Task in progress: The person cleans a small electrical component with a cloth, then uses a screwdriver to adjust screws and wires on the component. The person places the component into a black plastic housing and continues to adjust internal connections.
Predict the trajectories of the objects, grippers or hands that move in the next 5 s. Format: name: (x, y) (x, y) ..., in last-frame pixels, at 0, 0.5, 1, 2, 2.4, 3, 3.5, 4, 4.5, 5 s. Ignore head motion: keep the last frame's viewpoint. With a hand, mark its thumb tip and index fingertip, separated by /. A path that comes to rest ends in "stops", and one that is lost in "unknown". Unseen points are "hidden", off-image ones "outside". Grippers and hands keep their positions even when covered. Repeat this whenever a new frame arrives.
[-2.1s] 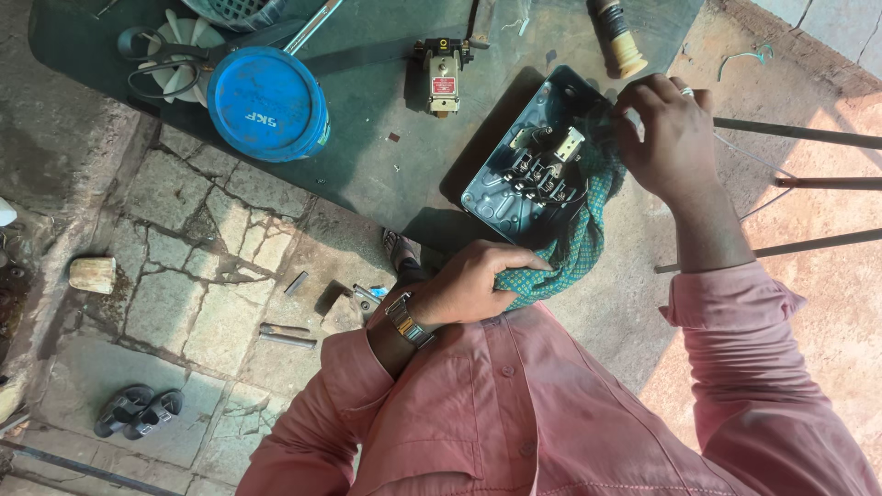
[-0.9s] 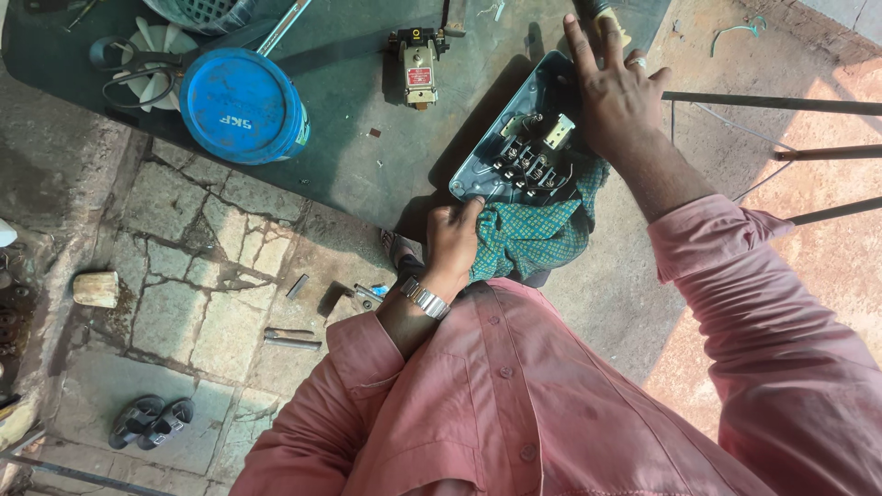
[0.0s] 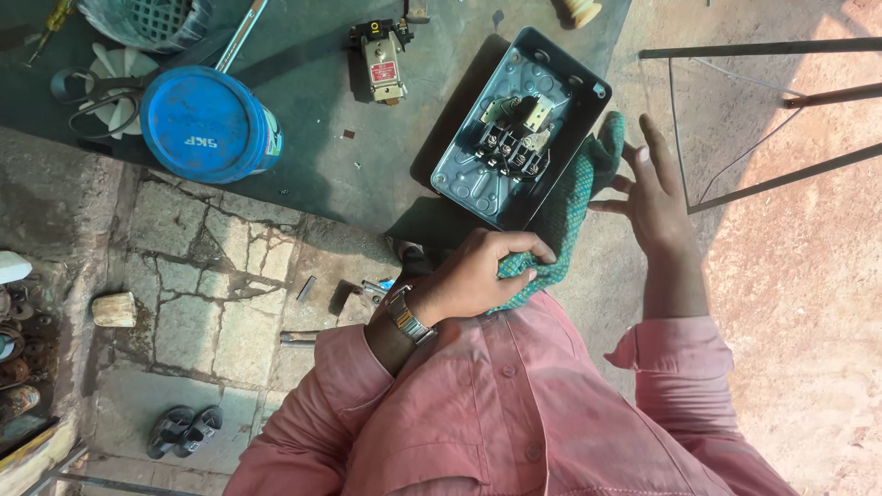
open dark starter housing with contactor: (520, 131) (533, 128) (563, 118) (629, 103) (632, 93) (626, 95) (609, 98) (599, 103) (597, 108) (615, 107)
green checkered cloth: (557, 234) (553, 226) (567, 220) (526, 199) (535, 204) (547, 190) (511, 192) (507, 193) (503, 193) (530, 194)
left hand: (537, 276)/(548, 259) (485, 202)/(471, 219) (478, 174)/(465, 189) (528, 146)/(507, 137) (531, 119)/(511, 103) (535, 109)/(516, 88) (522, 112)/(501, 99) (523, 119)/(498, 101) (528, 123)/(503, 99) (535, 117)/(514, 99)
right hand: (626, 168)/(634, 139) (667, 133)/(672, 123) (643, 177)/(665, 155) (556, 179)/(551, 145) (598, 226)/(589, 212) (655, 209)/(660, 200) (563, 162)/(564, 156) (541, 181)/(548, 146) (548, 183)/(554, 171) (566, 182)/(595, 156)

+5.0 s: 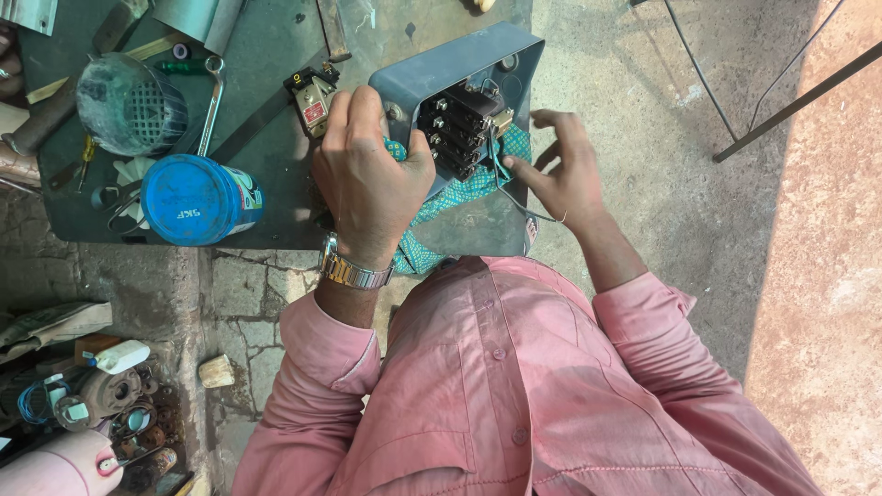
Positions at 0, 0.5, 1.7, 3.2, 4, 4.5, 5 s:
open dark starter housing with contactor: (458, 102) (455, 100) (438, 261) (446, 118) stops
green checkered cloth: (462, 190) (464, 191) (290, 199) (469, 241) (311, 318) (294, 358) (267, 334)
left hand: (417, 127)/(382, 122) (423, 133)/(382, 122) (214, 313)/(166, 273) (398, 184)/(376, 170) (181, 307)/(171, 280) (304, 317)/(311, 265) (217, 305)/(212, 288)
right hand: (513, 163)/(535, 128) (539, 170)/(545, 168) (593, 246)/(600, 181) (506, 195)/(501, 154) (370, 317)/(352, 288) (254, 372)/(193, 371) (287, 306)/(268, 268)

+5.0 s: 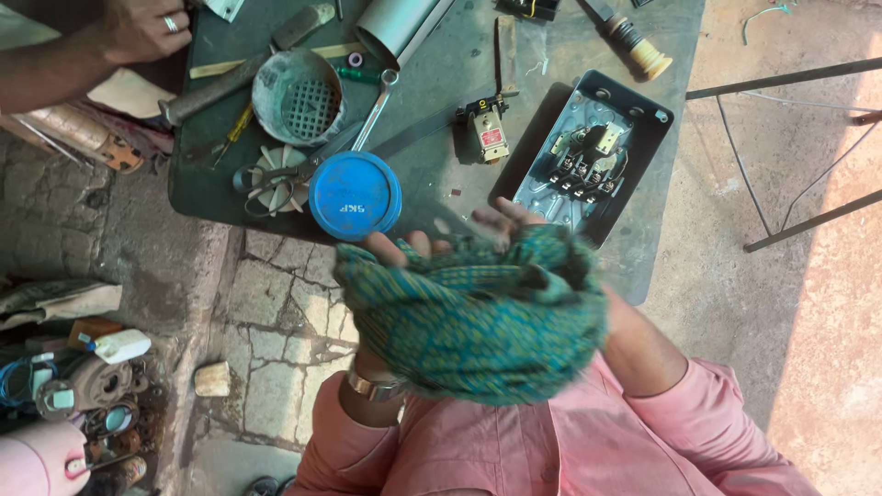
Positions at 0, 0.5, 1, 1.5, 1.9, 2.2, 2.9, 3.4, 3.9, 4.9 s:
open dark starter housing with contactor: (593, 158) (593, 158) (593, 158) (593, 158) (611, 130) (587, 170) (583, 229) (574, 227) (543, 209) (488, 189)
green checkered cloth: (471, 317) outside hidden hidden hidden hidden hidden hidden hidden hidden
black relay block with yellow wire: (528, 7) (528, 7) (528, 7) outside outside outside (677, 161) (686, 203) (637, 206) (681, 192)
left hand: (416, 279)/(411, 261) (483, 284)/(458, 224) (503, 303)/(470, 265) (587, 259)/(544, 227) (603, 201)/(553, 184) (541, 226)/(515, 196) (514, 199)/(514, 167) (540, 275)/(490, 206) (499, 241)/(505, 191) (620, 194)/(627, 146)
right hand: (516, 290)/(481, 252) (700, 77)/(721, 9) unknown

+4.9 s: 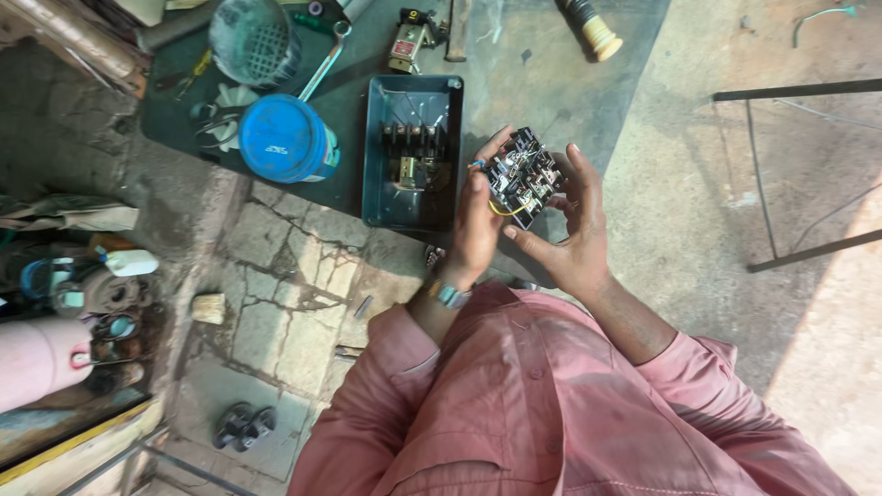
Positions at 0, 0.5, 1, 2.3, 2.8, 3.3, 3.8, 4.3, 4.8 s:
black relay block with yellow wire: (522, 176) (483, 170) (451, 176) (453, 169) (453, 172) (447, 173) (410, 153) (422, 150) (403, 154)
left hand: (472, 176)/(504, 134) (456, 169)/(490, 135) (475, 169)/(490, 142) (484, 166)/(487, 138) (474, 156)/(486, 141) (469, 152)/(482, 141) (420, 129)/(460, 124) (431, 132)/(468, 121) (456, 143)/(476, 126)
right hand: (507, 235)/(573, 148) (518, 167)/(522, 171) (516, 179)/(517, 173) (505, 174)/(517, 163) (502, 178)/(507, 167) (501, 179)/(513, 154) (518, 197)/(517, 179) (496, 177)/(500, 171) (466, 182)/(472, 173)

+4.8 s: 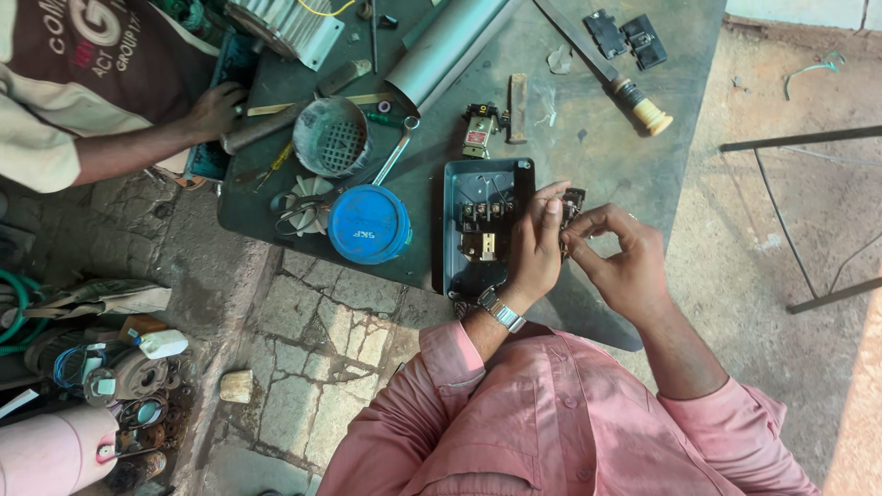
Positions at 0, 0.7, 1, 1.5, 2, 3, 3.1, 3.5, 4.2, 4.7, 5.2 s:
black relay block with yellow wire: (569, 218) (572, 217) (571, 219) (570, 217) (571, 219) (577, 233) (576, 241) (574, 253) (548, 219) stops
left hand: (554, 201)/(565, 184) (555, 206)/(568, 189) (553, 205)/(567, 189) (553, 201)/(567, 186) (554, 203)/(568, 188) (568, 207)/(576, 192) (580, 216)/(583, 201) (594, 217)/(597, 194) (511, 190)/(548, 180) (506, 187)/(547, 176) (505, 186)/(544, 174)
right hand: (567, 237)/(576, 228) (567, 245)/(592, 237) (568, 243)/(580, 231) (568, 242)/(585, 233) (570, 241)/(595, 238) (579, 253)/(590, 247) (580, 259)/(585, 250) (597, 265)/(572, 247) (570, 256)/(572, 237) (601, 239)/(612, 235) (694, 327)/(687, 331)

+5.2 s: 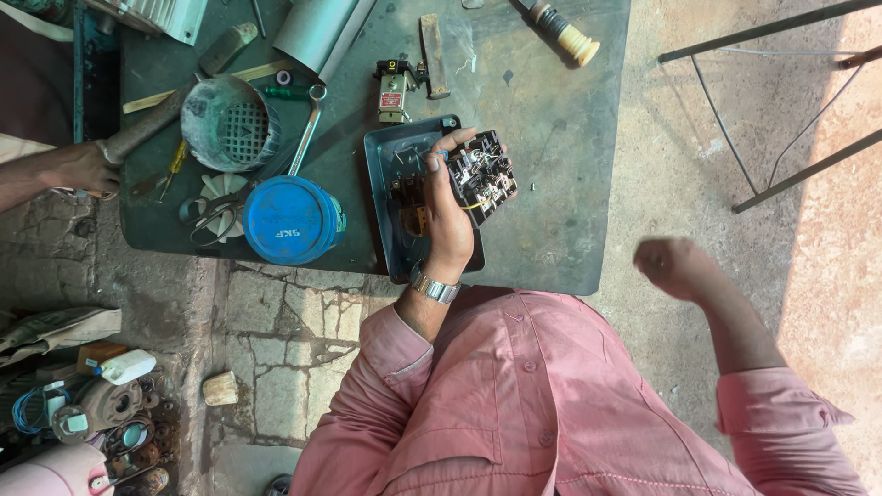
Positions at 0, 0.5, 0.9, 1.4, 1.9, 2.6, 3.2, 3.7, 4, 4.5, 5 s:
black relay block with yellow wire: (481, 175) (490, 170) (493, 179) (466, 200) (473, 202) (494, 196) (505, 195) stops
left hand: (428, 154)/(471, 132) (432, 153)/(479, 128) (441, 162)/(484, 139) (416, 180)/(463, 162) (430, 163)/(484, 160) (451, 174)/(493, 152) (482, 178)/(506, 156) (486, 177)/(512, 154) (480, 180)/(506, 159) stops
right hand: (640, 263)/(635, 267) (632, 323)/(627, 328) (632, 312)/(626, 315) (634, 309)/(627, 310) (679, 259)/(674, 248) (518, 226)/(535, 208) (529, 220)/(561, 185) (526, 217)/(559, 186) (524, 223)/(553, 188) (522, 225)/(543, 198) (520, 226)/(539, 205)

